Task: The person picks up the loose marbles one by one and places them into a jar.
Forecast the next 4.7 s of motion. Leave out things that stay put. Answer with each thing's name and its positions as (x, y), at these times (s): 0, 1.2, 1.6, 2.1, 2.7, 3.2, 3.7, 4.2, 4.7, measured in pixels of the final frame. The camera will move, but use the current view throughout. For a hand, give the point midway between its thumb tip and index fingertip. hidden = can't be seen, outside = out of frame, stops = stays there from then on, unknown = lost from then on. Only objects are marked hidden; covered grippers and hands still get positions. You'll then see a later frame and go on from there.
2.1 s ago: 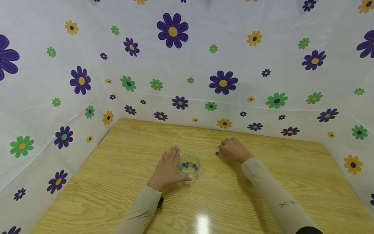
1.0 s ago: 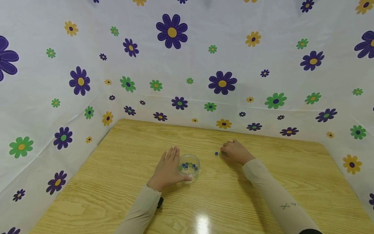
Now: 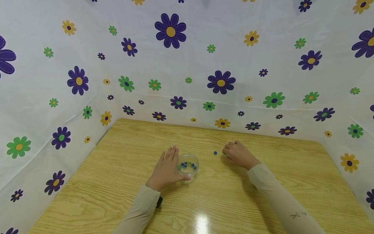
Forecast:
green glass marble: (224, 155) (224, 159) (220, 160) (212, 161) (200, 162) (192, 164) hidden hidden hidden
right hand: (216, 153) (215, 156) (211, 156) (203, 157) (193, 158) (187, 160) (185, 163) (185, 163) (188, 162)

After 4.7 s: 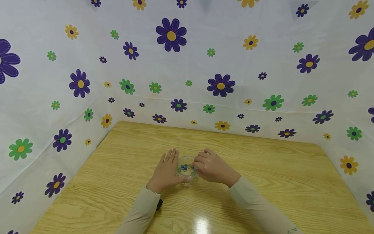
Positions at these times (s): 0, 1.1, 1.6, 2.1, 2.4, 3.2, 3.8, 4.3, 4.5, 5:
right hand: (188, 164) (205, 152) (206, 151) (206, 152) stops

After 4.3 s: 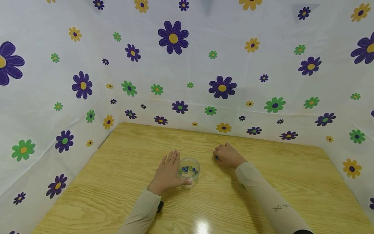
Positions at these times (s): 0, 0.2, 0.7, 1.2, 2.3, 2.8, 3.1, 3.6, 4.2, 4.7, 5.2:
blue glass marble: (217, 157) (217, 157) (218, 157) (216, 155) (207, 155) (201, 160) (200, 162) (196, 165) (185, 173) stops
right hand: (209, 156) (210, 155) (210, 154) (208, 152) (200, 152) (194, 156) (192, 158) (190, 161) (189, 162) (191, 162) (195, 160)

